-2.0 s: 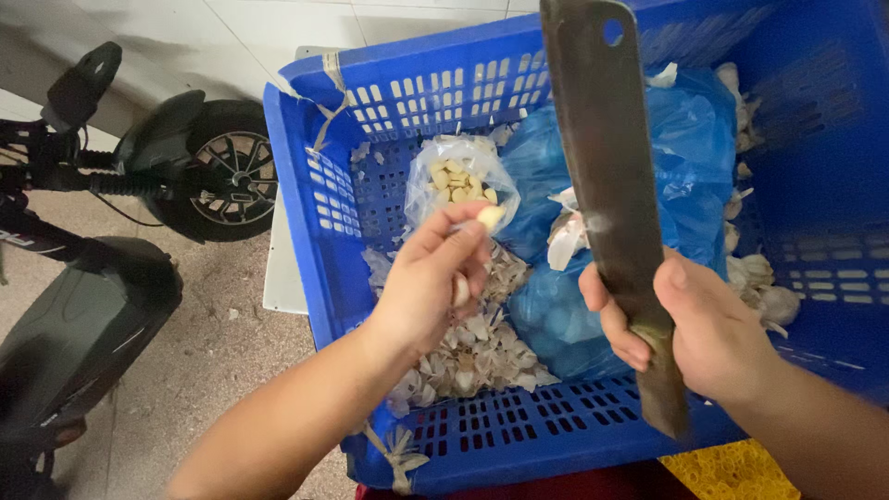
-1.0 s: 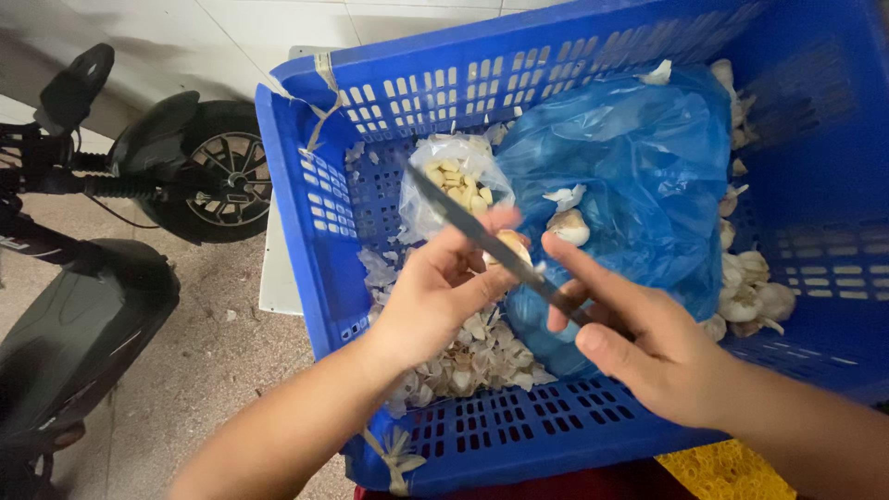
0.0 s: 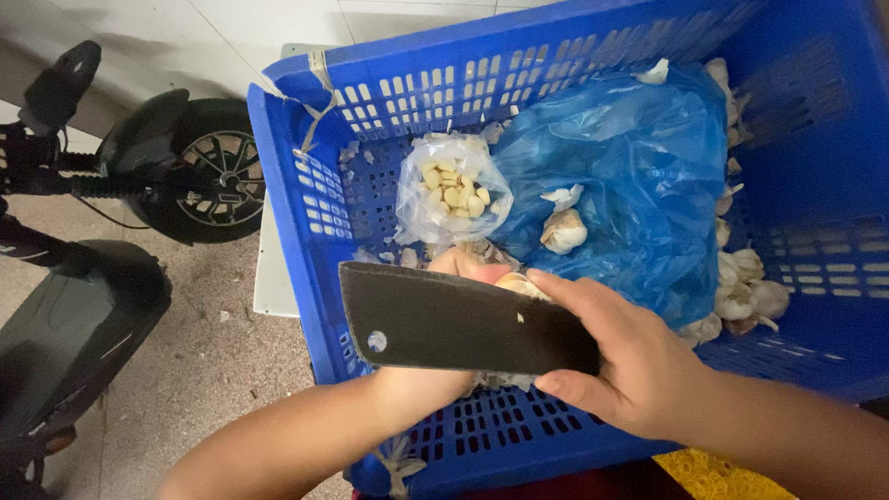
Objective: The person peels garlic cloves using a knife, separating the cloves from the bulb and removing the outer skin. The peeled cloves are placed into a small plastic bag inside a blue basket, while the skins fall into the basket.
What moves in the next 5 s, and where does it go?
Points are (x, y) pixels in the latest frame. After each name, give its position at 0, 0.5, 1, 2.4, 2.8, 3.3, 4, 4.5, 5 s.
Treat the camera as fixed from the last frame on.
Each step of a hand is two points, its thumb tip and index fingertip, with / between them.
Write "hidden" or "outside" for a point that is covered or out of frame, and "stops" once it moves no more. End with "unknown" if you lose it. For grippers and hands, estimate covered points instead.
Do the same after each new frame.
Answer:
cleaver with wooden handle: (500, 328) (508, 288) (505, 324) (590, 226) (537, 269) (526, 313) (507, 351) (580, 269) (582, 268)
plump garlic clove: (520, 286) (529, 318) hidden (487, 255) (503, 280) (512, 280) (519, 315) (488, 300) (512, 296)
left hand: (513, 310)/(499, 291) (536, 336)/(529, 310) (550, 349)/(540, 328) (493, 286)/(484, 233) (519, 311)/(513, 244) (513, 312)/(506, 290) (528, 344)/(520, 322) (508, 325)/(512, 310) (520, 318)/(527, 284)
right hand: (543, 383)/(541, 276) (569, 362)/(545, 305) (573, 385)/(549, 295) (645, 285)/(595, 245) (607, 324)/(561, 255) (604, 386)/(553, 267) (564, 395)/(531, 284) (652, 256)/(552, 305) (646, 285)/(570, 344)

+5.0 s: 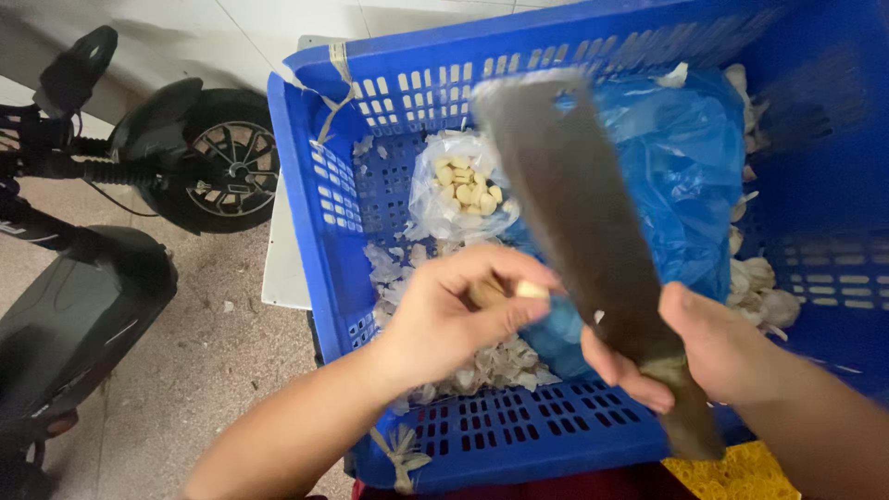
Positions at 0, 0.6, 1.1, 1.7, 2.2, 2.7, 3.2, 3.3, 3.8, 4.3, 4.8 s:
cleaver with wooden handle: (600, 264) (586, 249) (626, 215) (523, 298) (541, 278) (570, 245) (551, 255) (572, 248) (612, 233) (533, 276) (532, 283)
plump garlic clove: (529, 290) (543, 270) hidden hidden hidden hidden hidden hidden hidden hidden hidden
slender garlic clove: hidden hidden hidden (531, 263) (529, 267) (523, 261) (527, 270) (530, 271) (515, 254) (543, 250) (543, 256)
left hand: (538, 312)/(545, 278) (527, 279)/(545, 261) (461, 239)/(460, 185) (527, 301)/(528, 242) (522, 295)/(532, 247) (522, 284)/(525, 235) (520, 295)/(507, 256) (519, 296)/(515, 258) (504, 269)/(512, 206) (512, 271)/(524, 234) (523, 287)/(533, 252)
right hand: (666, 282)/(584, 340) (651, 318)/(583, 300) (672, 291)/(602, 262) (579, 352)/(561, 247) (602, 336)/(561, 264) (609, 320)/(562, 284) (611, 335)/(568, 281) (627, 327)/(569, 320) (659, 312)/(601, 312) (590, 340)/(574, 259) (578, 349)/(564, 249)

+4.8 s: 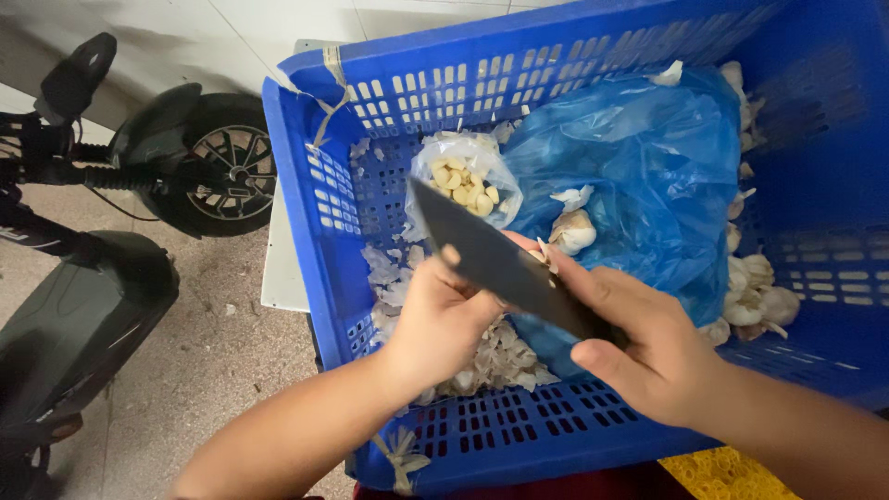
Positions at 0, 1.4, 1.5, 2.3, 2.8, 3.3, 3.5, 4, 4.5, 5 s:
cleaver with wooden handle: (528, 283) (570, 223) (568, 222) (513, 314) (523, 285) (530, 293) (529, 276) (579, 290) (587, 293) (513, 304)
slender garlic clove: (539, 257) (523, 251) (501, 225) hidden hidden hidden hidden hidden hidden hidden
small garlic clove: hidden hidden hidden (519, 279) (519, 264) (535, 257) (535, 256) (527, 258) (515, 260) (526, 265)
left hand: (519, 288)/(528, 252) (504, 266)/(520, 237) (492, 239)/(501, 215) (521, 293)/(524, 272) (533, 298)/(538, 272) (514, 293)/(519, 245) (511, 289)/(520, 261) (514, 287)/(524, 252) (512, 282)/(517, 244) (524, 284)/(509, 268)
right hand: (573, 350)/(559, 249) (621, 302)/(581, 239) (634, 302)/(589, 235) (576, 370)/(550, 263) (594, 344)/(555, 272) (588, 350)/(566, 240) (594, 346)/(565, 257) (615, 320)/(556, 285) (596, 329)/(563, 247) (562, 360)/(549, 258)

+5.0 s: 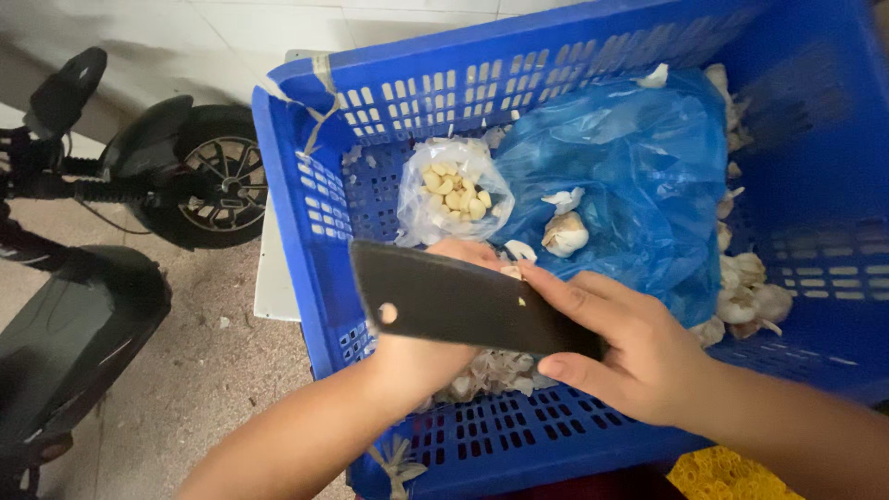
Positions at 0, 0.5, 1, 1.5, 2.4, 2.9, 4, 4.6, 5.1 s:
cleaver with wooden handle: (500, 310) (520, 269) (555, 256) (655, 192) (692, 205) (730, 209) (606, 233) (615, 222) (593, 234)
garlic bulb: (564, 235) (564, 235) (564, 235) (564, 235) (564, 235) (570, 231) (570, 308) (585, 327) (578, 328)
small garlic clove: (511, 271) (502, 275) (426, 194) (536, 253) hidden hidden hidden hidden hidden
left hand: (510, 290)/(495, 274) (507, 282)/(495, 258) (437, 212)/(434, 186) (534, 265)/(541, 251) (475, 206)/(465, 172) (553, 279)/(579, 257) (580, 326)/(589, 288) (592, 345)/(604, 293) (595, 339)/(596, 295)
right hand: (550, 364)/(535, 263) (580, 321)/(541, 260) (585, 290)/(551, 244) (693, 201)/(610, 199) (738, 169)/(630, 187) (767, 171)/(659, 168) (616, 304)/(581, 245) (602, 346)/(584, 238) (600, 341)/(583, 248)

